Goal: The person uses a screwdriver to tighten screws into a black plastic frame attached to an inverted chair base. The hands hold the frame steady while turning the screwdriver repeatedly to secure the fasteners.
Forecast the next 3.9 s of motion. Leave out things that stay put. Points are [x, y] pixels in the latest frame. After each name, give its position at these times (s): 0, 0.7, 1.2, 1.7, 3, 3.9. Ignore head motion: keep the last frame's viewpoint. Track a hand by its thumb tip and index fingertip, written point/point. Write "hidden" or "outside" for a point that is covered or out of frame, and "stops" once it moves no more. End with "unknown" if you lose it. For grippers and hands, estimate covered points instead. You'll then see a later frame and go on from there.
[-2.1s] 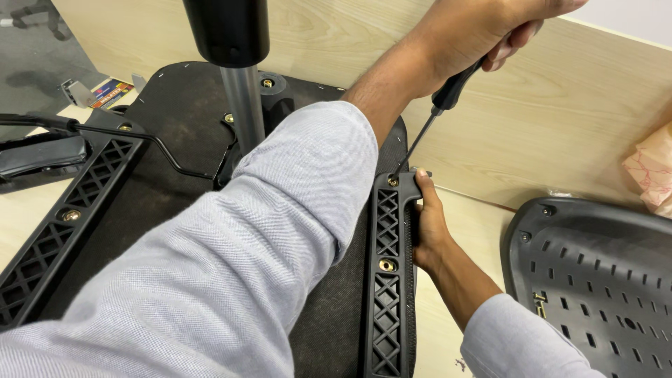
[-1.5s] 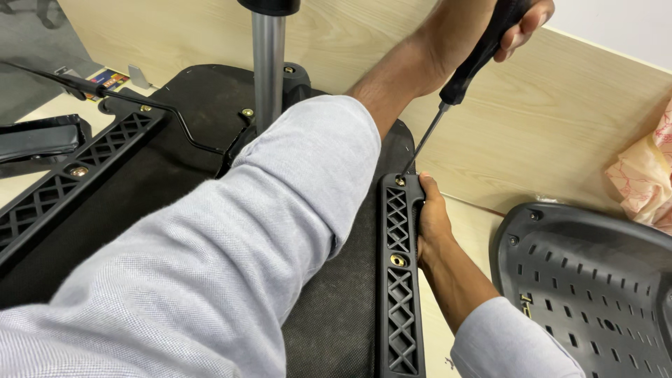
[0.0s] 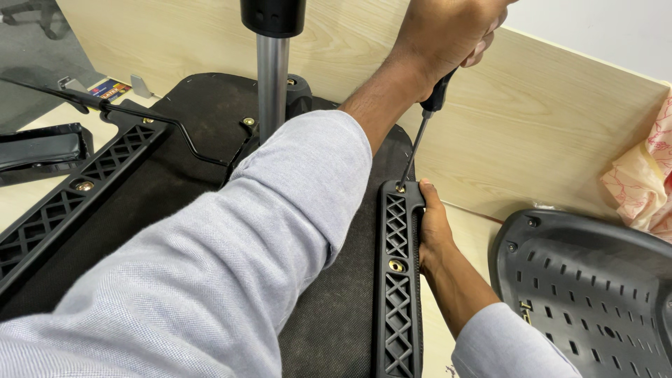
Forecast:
black-handled screwdriver: [432, 105] [430, 102] [449, 101] [458, 96] [468, 102] [449, 94]
left hand: outside/[487, 31] outside/[481, 31] outside/[529, 17] outside/[533, 5] [554, 11]/[530, 27] outside

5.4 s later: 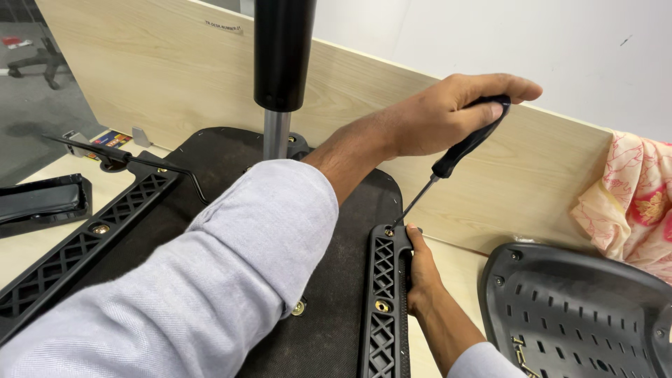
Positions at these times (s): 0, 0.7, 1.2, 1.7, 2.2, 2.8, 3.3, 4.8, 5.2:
black-handled screwdriver: [441, 170] [415, 157] [422, 157] [421, 160] [439, 156] hidden hidden hidden hidden
left hand: [502, 107]/[541, 87] [468, 77]/[445, 71] [458, 97]/[479, 79] [471, 96]/[439, 105] [434, 180]/[436, 170] [389, 229]/[391, 226] [394, 234]/[397, 226] [389, 233]/[387, 227] [403, 229]/[399, 199]
right hand: [411, 224]/[383, 246] [411, 224]/[381, 245] [410, 226]/[380, 247] [409, 223]/[378, 245] [410, 226]/[378, 245] [410, 227]/[385, 242] [412, 227]/[393, 236] [409, 225]/[385, 240] [411, 224]/[384, 238]

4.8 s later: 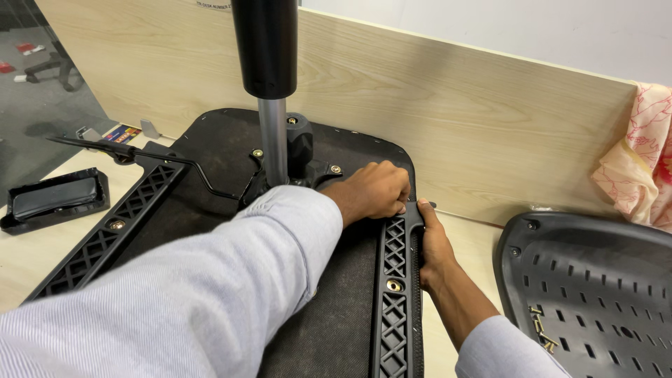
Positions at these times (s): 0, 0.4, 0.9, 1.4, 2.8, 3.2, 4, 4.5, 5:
black-handled screwdriver: hidden hidden [431, 110] [414, 84] [419, 118] [423, 120] [421, 122] [434, 143] [471, 164]
left hand: [402, 209]/[400, 203] [415, 204]/[410, 173] [470, 53]/[439, 44] outside [450, 60]/[427, 44] [455, 59]/[431, 45] [462, 59]/[431, 17] [491, 93]/[478, 48] [512, 176]/[507, 124]

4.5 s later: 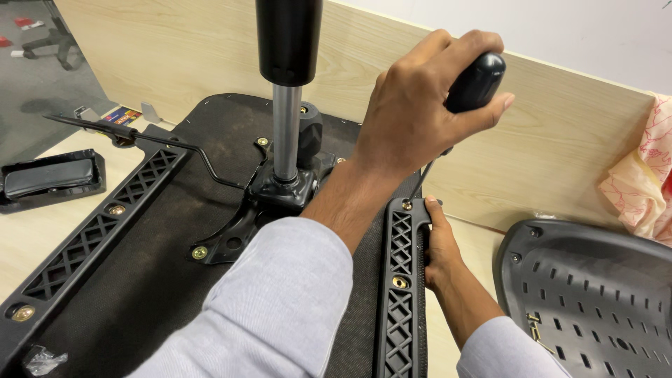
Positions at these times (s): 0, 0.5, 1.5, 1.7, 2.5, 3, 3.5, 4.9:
black-handled screwdriver: [447, 147] [488, 172] [443, 130] [441, 130] [454, 130] [451, 124] [446, 126] [458, 134]
left hand: [510, 98]/[500, 51] [530, 186]/[531, 132] [465, 50]/[484, 19] [487, 41]/[510, 20] [538, 42]/[541, 13] [518, 37]/[527, 18] [526, 19]/[506, 32] [560, 12]/[567, 38]

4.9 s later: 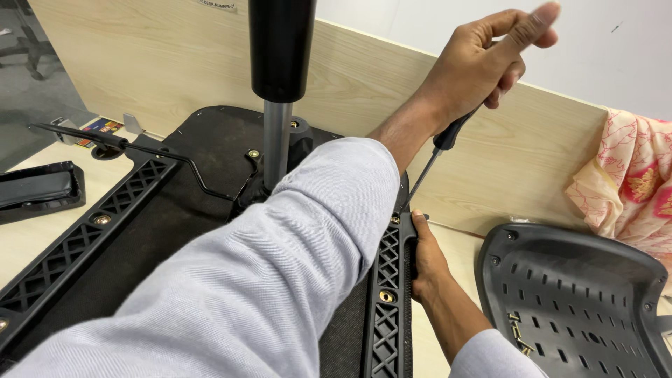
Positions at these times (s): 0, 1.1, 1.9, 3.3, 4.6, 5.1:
black-handled screwdriver: [443, 141] [434, 137] [375, 180] hidden hidden [356, 203]
black plastic lattice frame: [387, 299] [383, 297] [381, 298] [394, 298] [406, 299] [411, 301]
left hand: [535, 30]/[542, 54] [517, 44]/[506, 31] [459, 108]/[454, 112] [397, 212]/[397, 202] [409, 219]/[408, 210] [405, 228]/[398, 218]

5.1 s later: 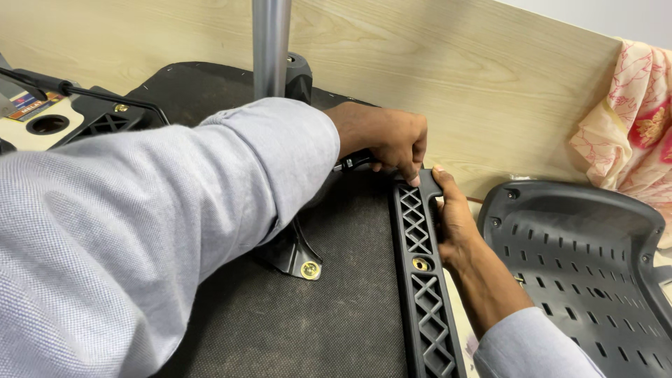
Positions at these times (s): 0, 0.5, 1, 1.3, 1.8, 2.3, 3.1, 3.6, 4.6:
black-handled screwdriver: [355, 161] [346, 168] [338, 174] [350, 180] [354, 170] [357, 159] [423, 65] [434, 104] [432, 93]
left hand: [414, 185]/[404, 175] [417, 180]/[414, 167] [419, 172]/[415, 173] [411, 182]/[411, 176] [414, 189]/[414, 179] [418, 182]/[414, 176] outside/[454, 14] [470, 4]/[465, 29] outside/[468, 38]
right hand: [438, 165]/[408, 196] [441, 167]/[402, 204] [441, 171]/[403, 206] [443, 170]/[404, 202] [442, 177]/[411, 196] [450, 175]/[415, 196] [447, 174]/[412, 196] stops

